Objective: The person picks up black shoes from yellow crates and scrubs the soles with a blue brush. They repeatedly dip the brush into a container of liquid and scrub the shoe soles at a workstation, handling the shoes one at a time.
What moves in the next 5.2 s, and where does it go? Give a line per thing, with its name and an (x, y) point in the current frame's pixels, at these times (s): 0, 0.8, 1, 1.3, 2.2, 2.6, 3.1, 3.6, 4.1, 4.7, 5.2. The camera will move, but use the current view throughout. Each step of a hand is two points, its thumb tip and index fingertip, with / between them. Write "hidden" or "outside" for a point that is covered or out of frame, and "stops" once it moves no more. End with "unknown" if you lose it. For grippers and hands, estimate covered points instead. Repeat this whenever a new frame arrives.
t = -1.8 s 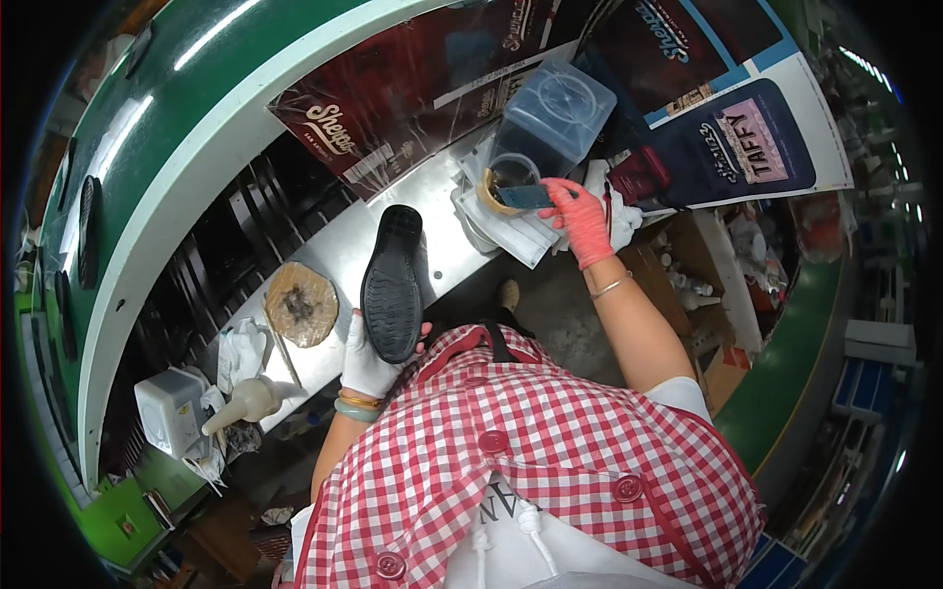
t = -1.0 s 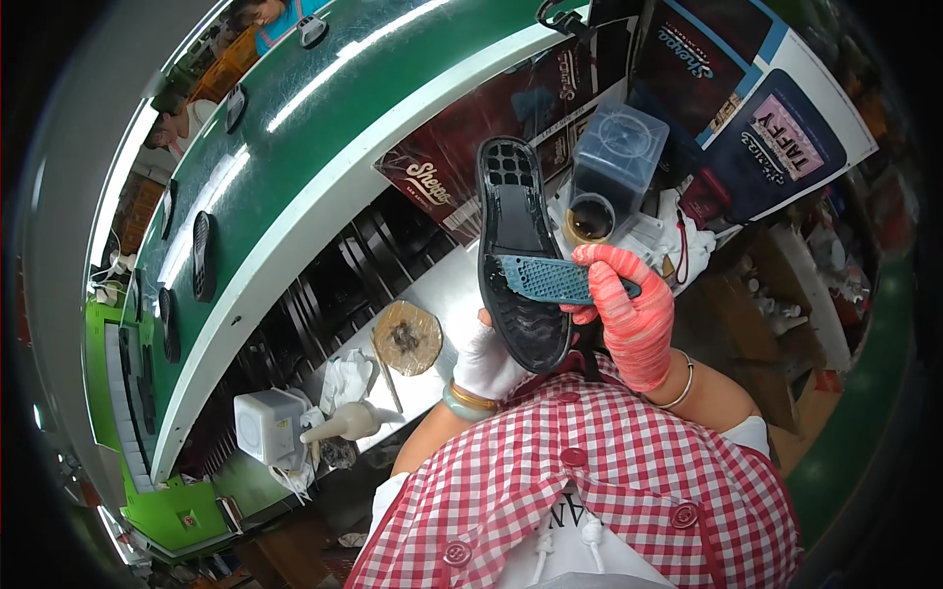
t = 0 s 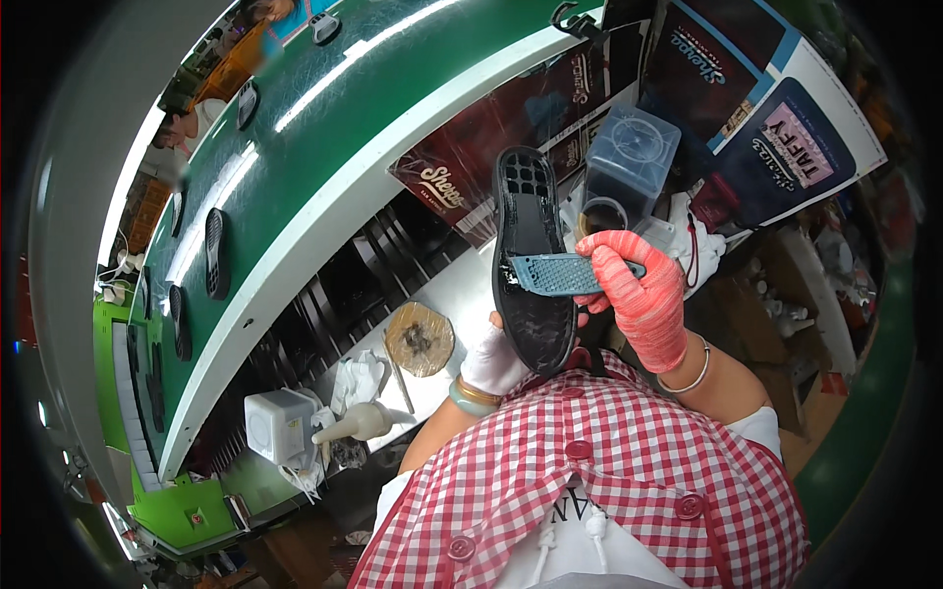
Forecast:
blue brush: (566, 274) (553, 329) (548, 335) (538, 341) (550, 347) (569, 348) (611, 328) (583, 276) (668, 206) (716, 234) (652, 237)
black shoe sole: (532, 259) (542, 269) (553, 280) (559, 301) (555, 346) (561, 347) (556, 348) (539, 280) (551, 249) (466, 7) (466, 7)
black shoe sole: (215, 252) (215, 252) (215, 252) (215, 252) (215, 252) (215, 252) (215, 252) (215, 252) (215, 252) (215, 252) (230, 207)
left hand: (492, 312)/(555, 282) (477, 289)/(536, 272) (478, 290)/(541, 277) (490, 294)/(552, 289) (524, 376)/(558, 333) (506, 301)/(547, 327) (491, 298)/(539, 319) (476, 279)/(535, 271) (484, 267)/(541, 243) (317, 139)/(305, 133) (254, 228)/(253, 223)
right hand: (598, 253)/(582, 251) (576, 309)/(562, 307) (571, 313)/(557, 314) (561, 317)/(549, 322) (557, 314)/(550, 329) (588, 317)/(571, 326) (633, 296)/(619, 303) (623, 264)/(608, 250) (717, 234)/(710, 206) (758, 256)/(749, 233) (687, 228)/(678, 222)

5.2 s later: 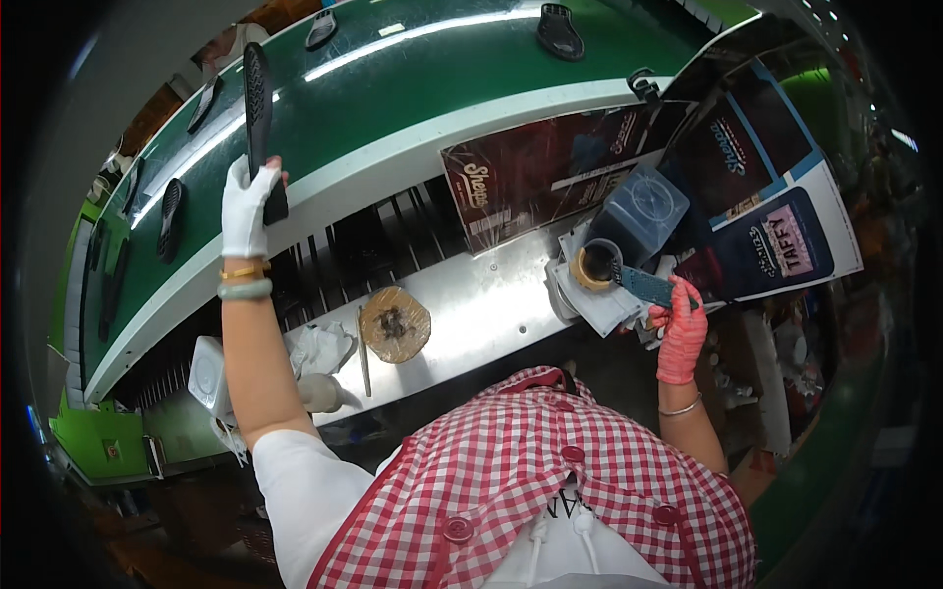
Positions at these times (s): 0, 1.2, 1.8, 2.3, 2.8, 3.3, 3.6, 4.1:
blue brush: (648, 287) (623, 274) (608, 268) (614, 263) (609, 269) (564, 296) (552, 298) (540, 327)
black shoe sole: (261, 130) (512, 308) (513, 309) (507, 309) (502, 316) (506, 302) (516, 293) (512, 282)
left hand: (277, 161)/(273, 155) (477, 307)/(512, 307) (477, 318)/(513, 324) (475, 316)/(508, 319) (477, 323)/(501, 317) (456, 305)/(504, 299) (462, 295)/(515, 288) (461, 285)/(513, 269)
right hand: (682, 288)/(673, 280) (641, 269)/(637, 266) (624, 265)/(621, 262) (631, 259)/(627, 255) (626, 263)/(621, 262) (598, 276)/(583, 274) (586, 279)/(571, 280) (567, 306)/(553, 307)

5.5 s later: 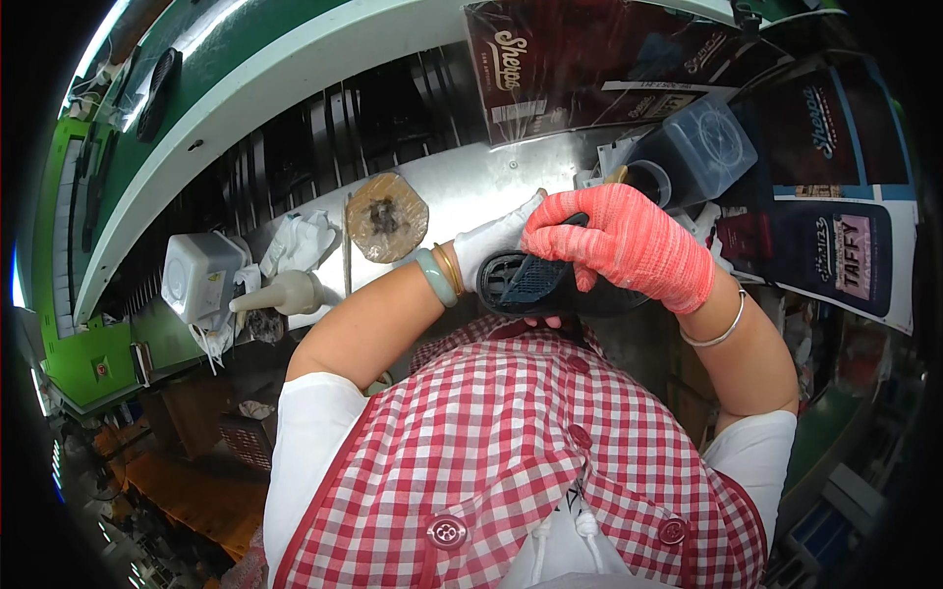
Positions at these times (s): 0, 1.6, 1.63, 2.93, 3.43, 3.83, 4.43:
blue brush: (539, 271) (625, 213) (627, 212) (663, 196) (655, 197) (627, 220) (557, 233)
black shoe sole: (560, 286) (487, 248) (488, 249) (527, 200) (522, 210) (519, 211) (524, 194)
left hand: (540, 186)/(582, 233) (439, 258)/(480, 258) (439, 258)/(479, 258) (471, 210)/(523, 216) (476, 219)/(522, 222) (473, 222)/(524, 221) (473, 227)/(532, 213)
right hand: (539, 243)/(537, 247) (662, 218)/(649, 210) (663, 218)/(651, 211) (685, 196)/(679, 192) (675, 199)/(669, 194) (669, 213)/(655, 209) (602, 228)/(582, 216)

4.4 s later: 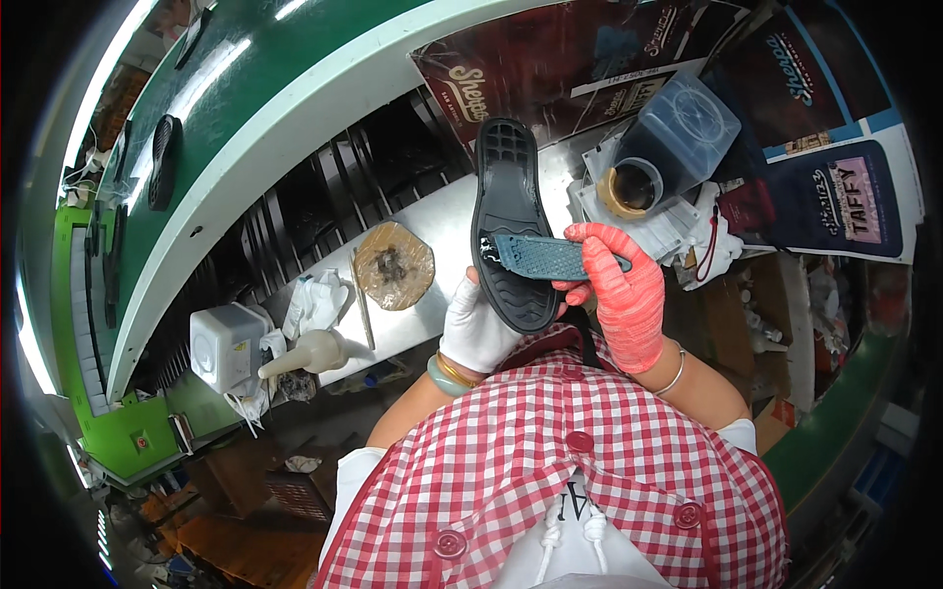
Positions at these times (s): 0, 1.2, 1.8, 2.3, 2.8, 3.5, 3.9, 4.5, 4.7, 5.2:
blue brush: (548, 258) (564, 223) (572, 230) (553, 284) (541, 310) (518, 307) (542, 312) (584, 316) (608, 316) (554, 295)
black shoe sole: (511, 224) (519, 234) (526, 242) (522, 228) (534, 248) (534, 308) (536, 313) (538, 316) (531, 313) (520, 293)
left hand: (468, 267)/(524, 241) (472, 293)/(530, 251) (473, 301)/(535, 263) (460, 261)/(526, 248) (460, 252)/(528, 246) (493, 259)/(541, 293) (497, 258)/(539, 298) (492, 257)/(533, 297) (485, 254)/(532, 295) (485, 236)/(545, 275)
right hand: (591, 243)/(571, 235) (609, 211)/(590, 202) (614, 209)/(592, 206) (590, 258)/(569, 259) (571, 279)/(551, 282) (529, 277)/(524, 281) (559, 278)/(550, 286) (599, 287)/(588, 292) (631, 283)/(619, 287) (606, 312)/(598, 291)

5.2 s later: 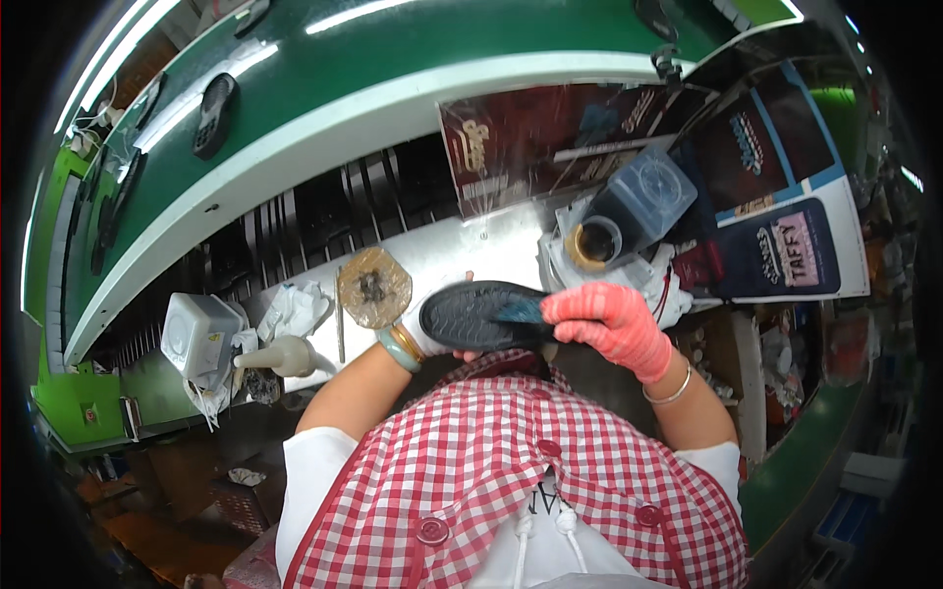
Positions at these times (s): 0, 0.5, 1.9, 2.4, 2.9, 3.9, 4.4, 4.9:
blue brush: (525, 312) (721, 254) (634, 245) (627, 256) (612, 249) (536, 285) (526, 313) (530, 329)
black shoe sole: (492, 317) (587, 33) outside hidden hidden hidden hidden hidden
black shoe sole: (214, 115) (214, 115) (433, 227) (485, 278) (490, 283) (498, 270) (500, 261) (523, 285)
left hand: (468, 266)/(514, 306) (511, 22)/(572, 30) (429, 301)/(424, 245) (458, 297)/(485, 280) (463, 292)/(488, 285) (434, 274)/(498, 274) (439, 266)/(496, 253) (463, 265)/(522, 272)
right hand: (566, 329)/(560, 312) (752, 297)/(741, 266) (669, 247)/(661, 239) (649, 248)/(645, 247) (632, 246)/(628, 244) (573, 267)/(558, 265) (555, 295)/(542, 295) (556, 310)/(543, 310)

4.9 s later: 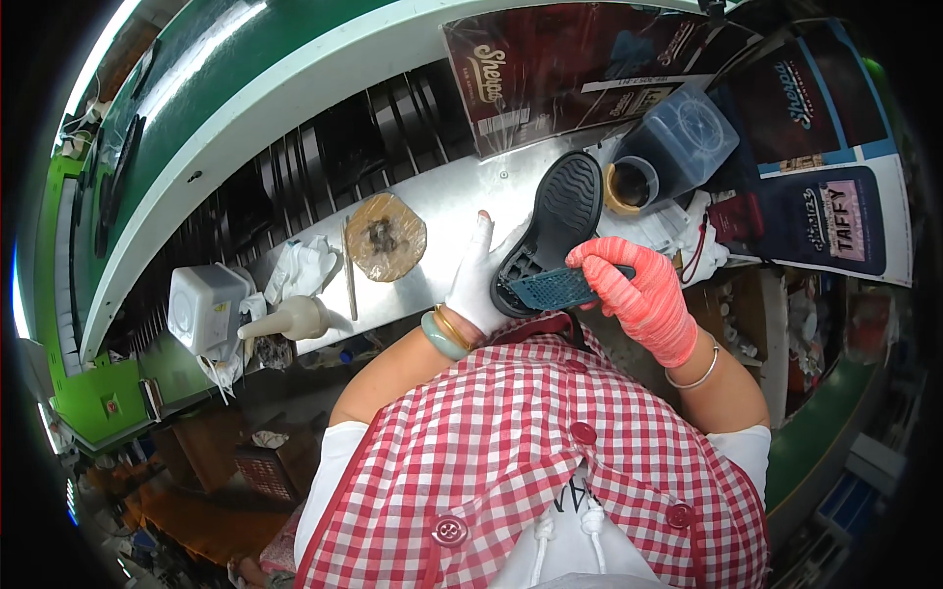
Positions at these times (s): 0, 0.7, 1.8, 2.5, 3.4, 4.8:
blue brush: (560, 287) (547, 287) (598, 296) (642, 193) (589, 230) (636, 164)
black shoe sole: (550, 233) (556, 294) (560, 295) (486, 265) (541, 198) (556, 212)
left hand: (479, 211)/(548, 218) (516, 211)/(578, 262) (524, 217)/(562, 268) (439, 267)/(483, 274) (485, 217)/(543, 214) (494, 260)/(554, 232)
right hand: (592, 266)/(575, 265) (562, 256)/(551, 264) (632, 264)/(616, 273) (658, 192)/(655, 188) (641, 218)/(619, 206) (677, 164)/(657, 152)

